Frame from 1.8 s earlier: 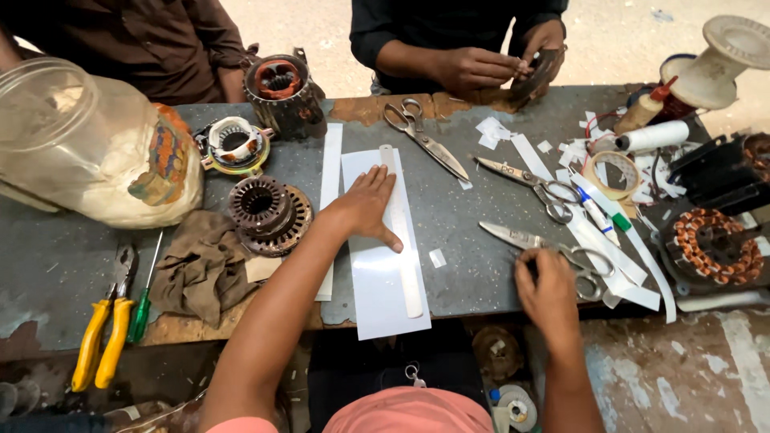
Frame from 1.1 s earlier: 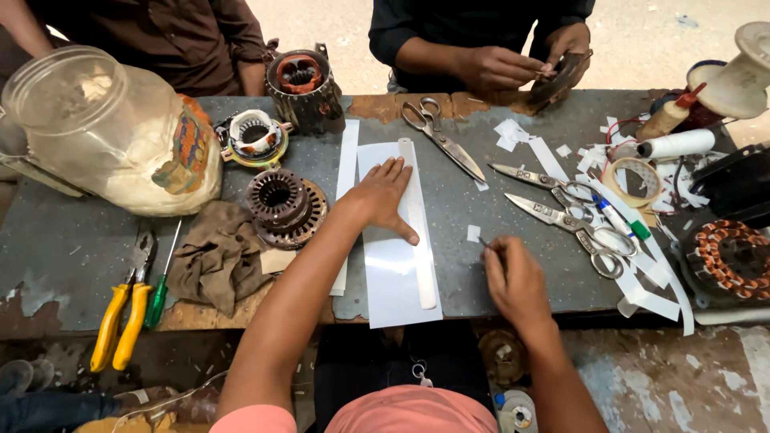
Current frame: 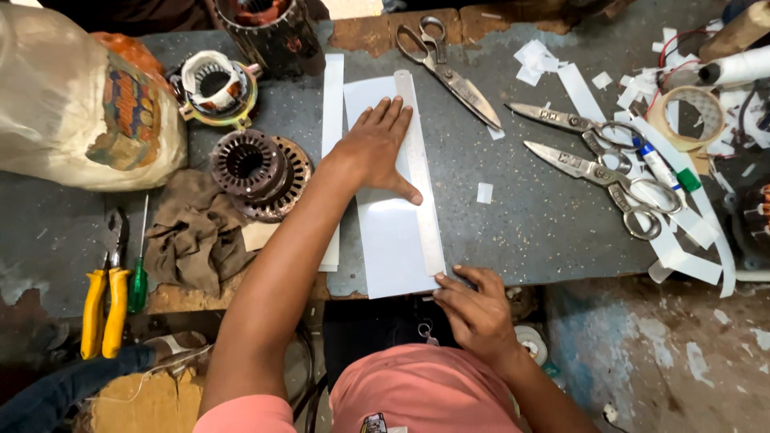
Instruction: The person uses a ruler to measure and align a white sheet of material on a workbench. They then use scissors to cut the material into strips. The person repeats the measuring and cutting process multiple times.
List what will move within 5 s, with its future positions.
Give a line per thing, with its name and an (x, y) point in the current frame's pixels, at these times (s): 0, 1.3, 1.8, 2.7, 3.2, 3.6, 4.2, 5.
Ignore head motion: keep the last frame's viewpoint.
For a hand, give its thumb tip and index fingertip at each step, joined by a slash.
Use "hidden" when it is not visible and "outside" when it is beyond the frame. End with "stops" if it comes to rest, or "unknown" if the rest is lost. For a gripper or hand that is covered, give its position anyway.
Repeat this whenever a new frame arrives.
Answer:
steel ruler: (420, 174) (421, 174) (424, 175) (425, 172) (422, 175) (423, 182) (424, 234) (419, 197)
long dark-handled steel scissors: (446, 75) (449, 72) (476, 81) (486, 85) stops
left hand: (415, 207)/(404, 107) (416, 211)/(407, 104) (419, 212)/(410, 106) (421, 211)/(410, 105) (418, 211)/(409, 105) (419, 216)/(410, 110) (424, 266)/(414, 161) (420, 240)/(406, 143)
right hand: (438, 300)/(440, 292) (456, 85)/(460, 80) (420, 75)/(419, 69) (461, 213)/(446, 202) (423, 75)/(420, 68) (425, 78)/(417, 73) (458, 247)/(446, 236) (433, 136)/(425, 131)

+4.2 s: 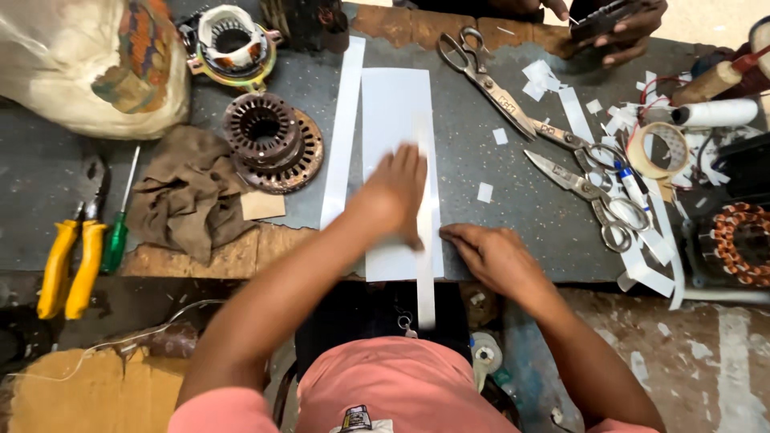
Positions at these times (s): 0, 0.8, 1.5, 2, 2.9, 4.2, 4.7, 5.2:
white plastic sheet: (399, 168) (399, 168) (399, 168) (399, 168) (399, 168) (399, 168) (454, 245) (402, 351)
steel ruler: (425, 223) (419, 192) (418, 189) (418, 187) (415, 191) (440, 192) (454, 158) (454, 158)
left hand: (419, 254)/(419, 151) (417, 228)/(413, 133) (423, 228)/(414, 130) (425, 228)/(414, 127) (421, 232)/(413, 130) (436, 256)/(427, 155) (470, 359)/(456, 335) (378, 309)/(381, 291)
right hand: (456, 239)/(443, 227) (440, 129)/(432, 123) (439, 128)/(431, 121) (438, 126)/(430, 120) (453, 236)/(441, 226) (457, 294)/(445, 298) (477, 339)/(476, 333) (417, 319)/(407, 312)

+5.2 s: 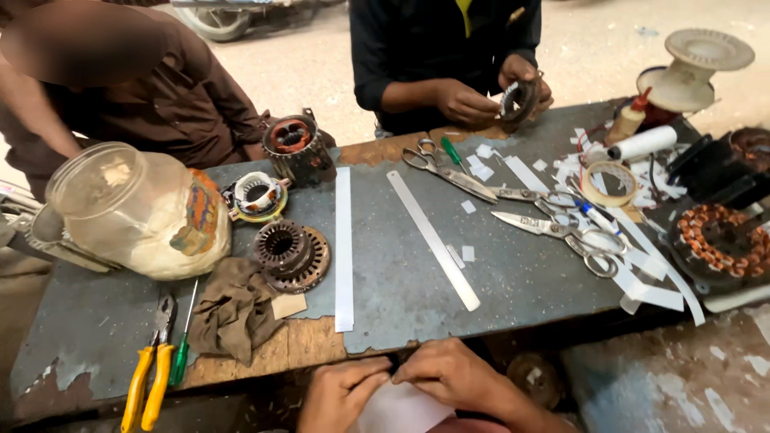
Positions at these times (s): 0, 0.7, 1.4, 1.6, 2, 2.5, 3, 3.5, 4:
white plastic sheet: (397, 409) (379, 383) (389, 385) (419, 385) (418, 374) (481, 342) (402, 277) (389, 280) (390, 269)
steel ruler: (432, 239) (432, 239) (432, 239) (432, 239) (432, 239) (432, 239) (432, 239) (443, 273) (410, 277)
left hand: (380, 382)/(382, 366) (397, 366)/(392, 359) (404, 361)/(404, 354) (415, 359)/(417, 352) (418, 363)/(420, 353) (345, 399)/(343, 386) (316, 347)/(307, 325) (376, 293)/(370, 257) (393, 283)/(382, 223)
right hand: (412, 382)/(401, 376) (411, 371)/(403, 355) (418, 355)/(419, 349) (432, 349)/(431, 348) (441, 347)/(438, 346) (562, 295)/(564, 297) (467, 334)/(474, 317) (457, 358)/(465, 351) (441, 332)/(441, 314)

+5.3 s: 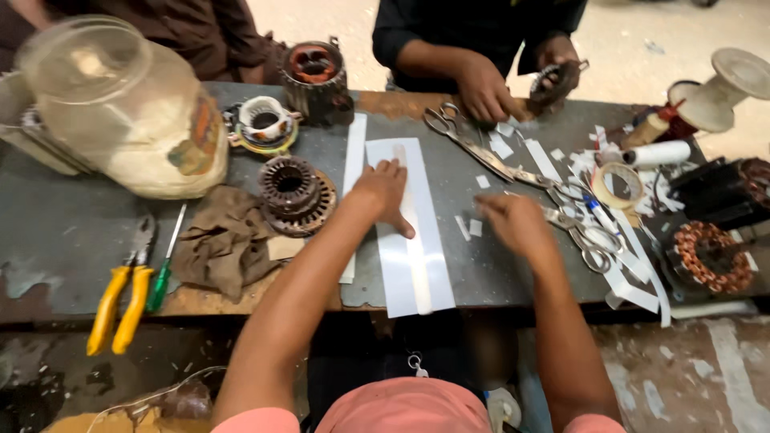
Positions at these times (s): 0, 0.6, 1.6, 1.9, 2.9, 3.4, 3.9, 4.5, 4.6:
steel ruler: (411, 229) (410, 225) (412, 223) (409, 223) (409, 208) (412, 208) (409, 206) (412, 198) (410, 204)
small white square piece: (475, 227) (456, 278) (420, 168) (411, 140) (410, 140) (411, 141) (421, 190) (436, 268) (435, 268)
right hand: (479, 209)/(476, 194) (473, 288)/(469, 277) (423, 206)/(422, 185) (412, 157)/(410, 139) (412, 160)/(410, 142) (414, 160)/(411, 142) (429, 211)/(423, 197) (428, 283)/(438, 271) (428, 283)/(439, 271)

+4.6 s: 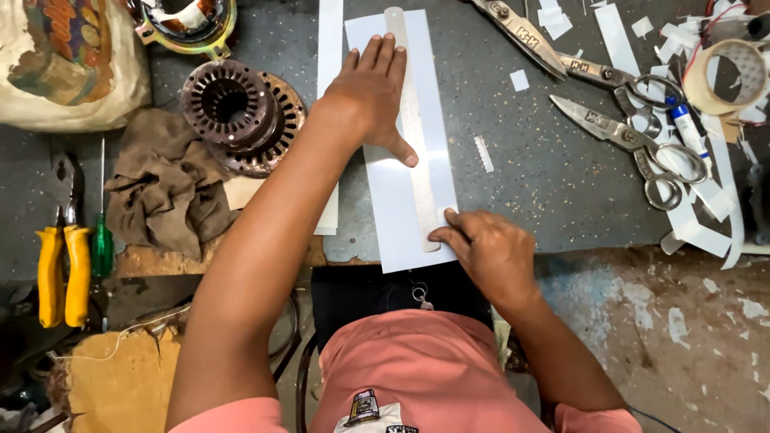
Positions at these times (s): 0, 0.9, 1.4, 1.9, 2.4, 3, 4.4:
small thin cutting blade: (484, 153) (484, 153) (484, 153) (484, 153) (482, 146) (416, 14) (436, 147)
right hand: (435, 233)/(451, 216) (439, 235)/(452, 217) (435, 242)/(453, 218) (434, 243)/(451, 220) (484, 155)/(493, 148) (420, 11)/(420, 4) (448, 154)/(447, 148)

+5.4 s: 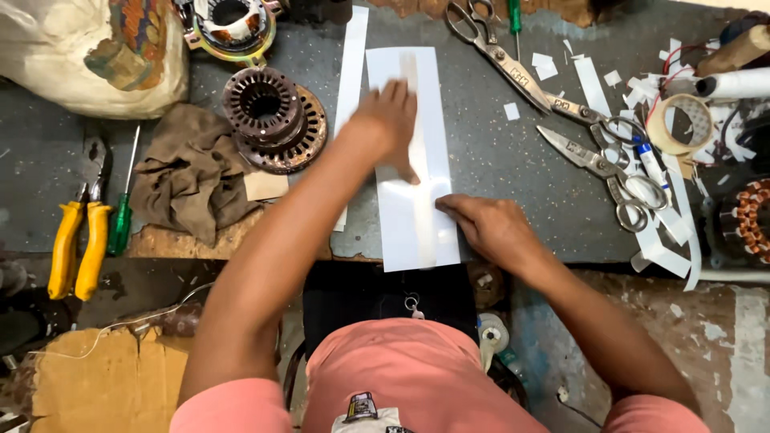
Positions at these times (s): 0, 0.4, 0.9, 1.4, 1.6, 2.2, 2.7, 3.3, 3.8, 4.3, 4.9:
white plastic sheet: (411, 159) (405, 121) (407, 114) stops
steel ruler: (417, 162) (414, 186) (422, 187) (422, 184) (423, 183) stops
small thin cutting blade: (438, 202) (440, 174) (444, 135) hidden hidden hidden (429, 255) (429, 252) stops
left hand: (415, 193)/(411, 90) (408, 213)/(404, 115) (414, 218)/(407, 117) (418, 214)/(407, 112) (419, 215)/(409, 112) (417, 216)/(406, 113) (421, 220)/(409, 116) stops
right hand: (452, 216)/(443, 204) (448, 226)/(443, 204) (455, 137)/(453, 126) (435, 104)/(428, 102) (435, 104)/(429, 102) (473, 152)/(469, 144) (437, 258)/(449, 250) (436, 258)/(448, 251) (432, 257)/(445, 250) stops

